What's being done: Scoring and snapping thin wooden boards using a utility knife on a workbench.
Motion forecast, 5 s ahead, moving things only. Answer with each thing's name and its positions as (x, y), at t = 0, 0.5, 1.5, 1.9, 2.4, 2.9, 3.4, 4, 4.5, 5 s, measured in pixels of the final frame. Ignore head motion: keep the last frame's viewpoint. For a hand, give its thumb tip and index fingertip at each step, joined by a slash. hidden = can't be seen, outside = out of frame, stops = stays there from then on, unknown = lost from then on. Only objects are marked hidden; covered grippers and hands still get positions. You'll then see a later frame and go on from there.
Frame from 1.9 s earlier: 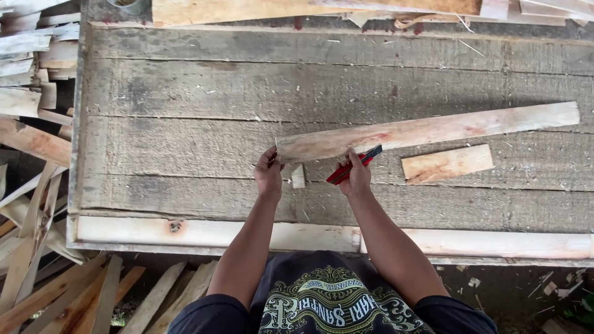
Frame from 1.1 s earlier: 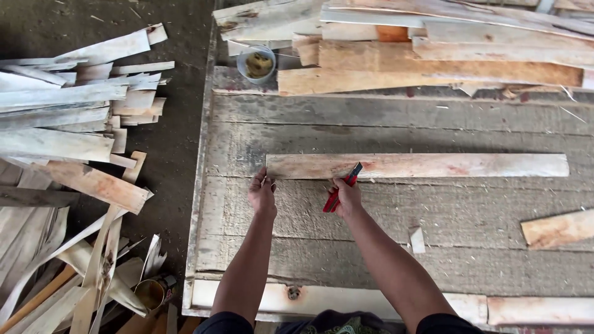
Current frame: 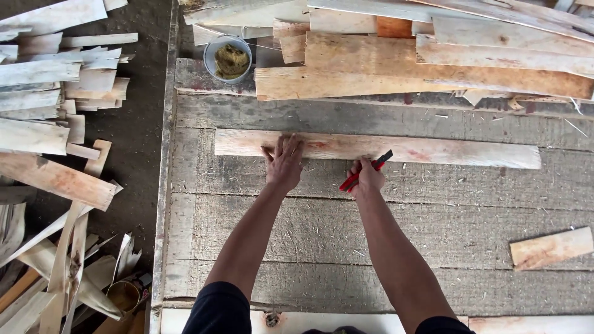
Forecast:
red utility knife: (366, 171) (369, 163) (335, 135) (335, 134) (360, 131) (373, 139) (388, 165) (460, 228) (533, 161) (519, 138)
long wood strip with red stains: (377, 149) (380, 145) (344, 116) (340, 116) (338, 118) (341, 118) (344, 115) (344, 115) (344, 115) (349, 117)
left hand: (300, 168)/(304, 143) (296, 157)/(309, 142) (276, 134)/(265, 111) (276, 129)/(268, 109) (292, 134)/(284, 107) (315, 147)/(308, 123) (326, 181)/(321, 152) (394, 232)/(389, 204) (478, 180)/(472, 152) (472, 161)/(463, 135)
right hand: (362, 158)/(362, 161) (366, 150)/(368, 155) (325, 126)/(325, 128) (325, 122)/(328, 128) (352, 135)/(363, 120) (364, 145)/(377, 121) (374, 173)/(392, 154) (449, 223)/(457, 212) (526, 156)/(527, 159) (515, 126)/(512, 129)

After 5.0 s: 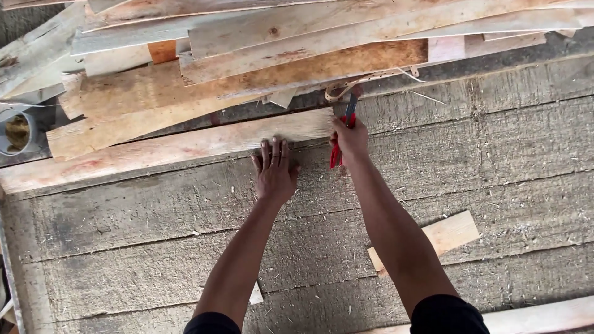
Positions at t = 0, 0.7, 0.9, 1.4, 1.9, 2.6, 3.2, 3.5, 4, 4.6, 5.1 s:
red utility knife: (343, 130) (346, 139) (345, 140) (347, 131) (342, 139) (355, 143) (343, 144) stops
long wood strip with red stains: (169, 148) (175, 162) (175, 162) (169, 148) (165, 152) (174, 159) (162, 150) (160, 151) (161, 154) (155, 155) (153, 155)
left hand: (300, 166)/(285, 140) (300, 171)/(287, 144) (300, 171)/(287, 144) (292, 167)/(273, 142) (264, 163)/(247, 136) (269, 176)/(247, 151) (255, 164)/(230, 142) (258, 169)/(231, 143) (265, 177)/(230, 144) stops
right hand: (332, 119)/(336, 121) (333, 131)/(336, 124) (335, 131)/(336, 125) (334, 121)/(340, 115) (330, 131)/(337, 130) (343, 135)/(349, 134) (329, 136)/(339, 128) (332, 135)/(339, 125) stops

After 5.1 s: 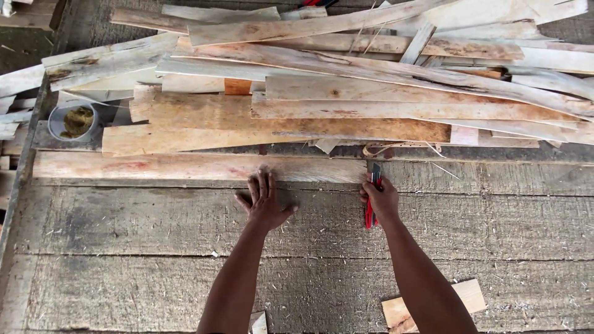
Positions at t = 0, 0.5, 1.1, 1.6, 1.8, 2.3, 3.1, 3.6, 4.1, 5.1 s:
red utility knife: (371, 195) (372, 89) (363, 63) (373, 107) (369, 115) (380, 91) (351, 50) (375, 51) (351, 50) (361, 17)
long tan wood strip with brown mottled end: (334, 43) (334, 43) (334, 43) (334, 43) (334, 43) (334, 43) (311, 28) (310, 35) (308, 35) outside
long wood strip with dark crack: (390, 71) (390, 71) (377, 72) (358, 101) (356, 111) (351, 90) (347, 85) (347, 85) (344, 85) (368, 99)
wide wood strip with round knot: (399, 92) (399, 92) (396, 107) (401, 150) stops
pale wood strip with orange edge: (404, 110) (404, 110) (402, 116) (357, 122) stops
left hand: (296, 206)/(270, 172) (309, 120)/(298, 90) (312, 124)/(300, 99) (309, 126)/(314, 89) (308, 113)/(306, 100) (306, 106)/(303, 64) (318, 102)/(299, 74) (317, 100)/(299, 73) (318, 101)/(300, 75) (314, 112)/(301, 83)
right hand: (363, 183)/(368, 176) (365, 96)/(376, 78) (349, 82)/(366, 59) (358, 105)/(373, 94) (361, 118)/(370, 108) (364, 90)/(373, 80) (337, 64)/(350, 29) (351, 55)/(348, 46) (343, 64)/(348, 38) (368, 29)/(368, 20)

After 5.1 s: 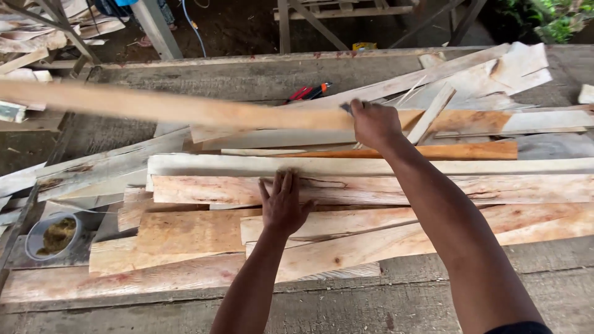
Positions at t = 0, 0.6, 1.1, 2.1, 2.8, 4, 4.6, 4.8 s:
red utility knife: (351, 109) (353, 200) outside outside outside outside outside outside
long tan wood strip with brown mottled end: (255, 116) (317, 209) outside outside outside outside outside outside
long wood strip with dark crack: (371, 190) (383, 211) (383, 211) hidden hidden hidden hidden hidden
left hand: (315, 203)/(298, 174) (300, 231)/(301, 224) outside outside outside outside outside outside
right hand: (359, 120)/(358, 111) (330, 198)/(327, 192) outside outside outside outside outside outside

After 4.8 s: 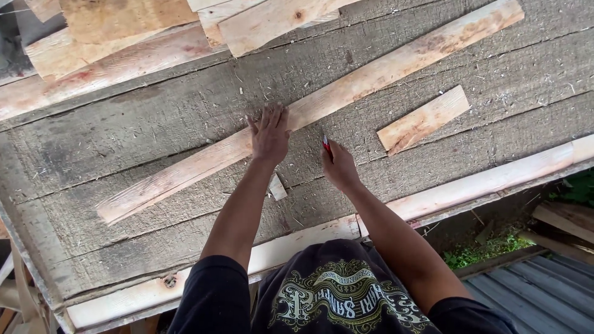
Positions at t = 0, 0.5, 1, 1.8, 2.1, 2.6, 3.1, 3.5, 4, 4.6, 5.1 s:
red utility knife: (329, 150) (313, 135) (291, 125) (277, 124) (276, 125) (284, 134) (293, 149) (282, 124) (278, 123) (276, 123) (287, 137)
long tan wood strip with brown mottled end: (314, 107) (318, 103) (328, 99) (324, 99) (328, 99) (331, 97) (326, 101) (329, 99) (320, 102) (306, 110) (296, 115)
left hand: (288, 130)/(286, 107) (262, 138)/(253, 111) (273, 139)/(270, 116) (273, 137)/(268, 112) stops
right hand: (322, 150)/(324, 142) (304, 142)/(311, 135) (287, 140)/(296, 131) (278, 145)/(280, 134) (280, 140)/(280, 133) (289, 151)/(287, 144) (298, 171)/(298, 156) (285, 145)/(285, 134) (282, 148)/(282, 135) (282, 143)/(282, 133) (295, 159)/(294, 145)

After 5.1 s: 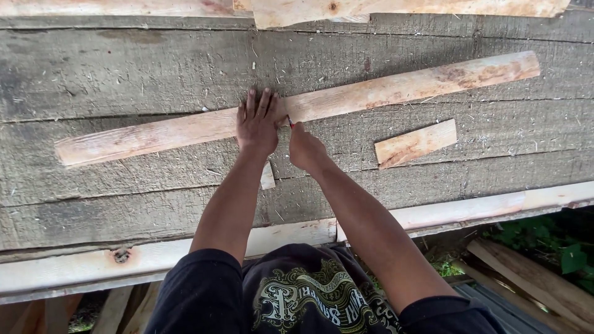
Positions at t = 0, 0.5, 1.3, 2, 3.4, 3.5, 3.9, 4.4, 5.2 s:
red utility knife: (292, 127) (300, 148) (295, 125) (296, 126) (339, 177) (357, 170) (415, 139) (489, 73) (494, 7)
long tan wood strip with brown mottled end: (304, 107) (291, 108) (286, 109) (284, 110) (295, 109) (308, 106) (442, 83) (476, 80) (476, 80)
wide wood strip with round knot: (399, 6) (399, 6) (399, 6) (399, 6) (399, 6) (399, 6) (399, 6) (399, 6) outside
left hand: (276, 123)/(274, 96) (276, 121)/(274, 94) (278, 123)/(275, 94) (278, 120)/(275, 92) (300, 113)/(294, 105) (308, 109)/(305, 105) (345, 99)/(342, 94) (399, 40)/(397, 44) outside
right hand: (297, 151)/(297, 137) (304, 169)/(303, 154) (289, 129)/(294, 120) (291, 128)/(293, 117) (332, 173)/(336, 171) (351, 162)/(353, 162) (412, 127)/(414, 127) (488, 60)/(492, 60) outside

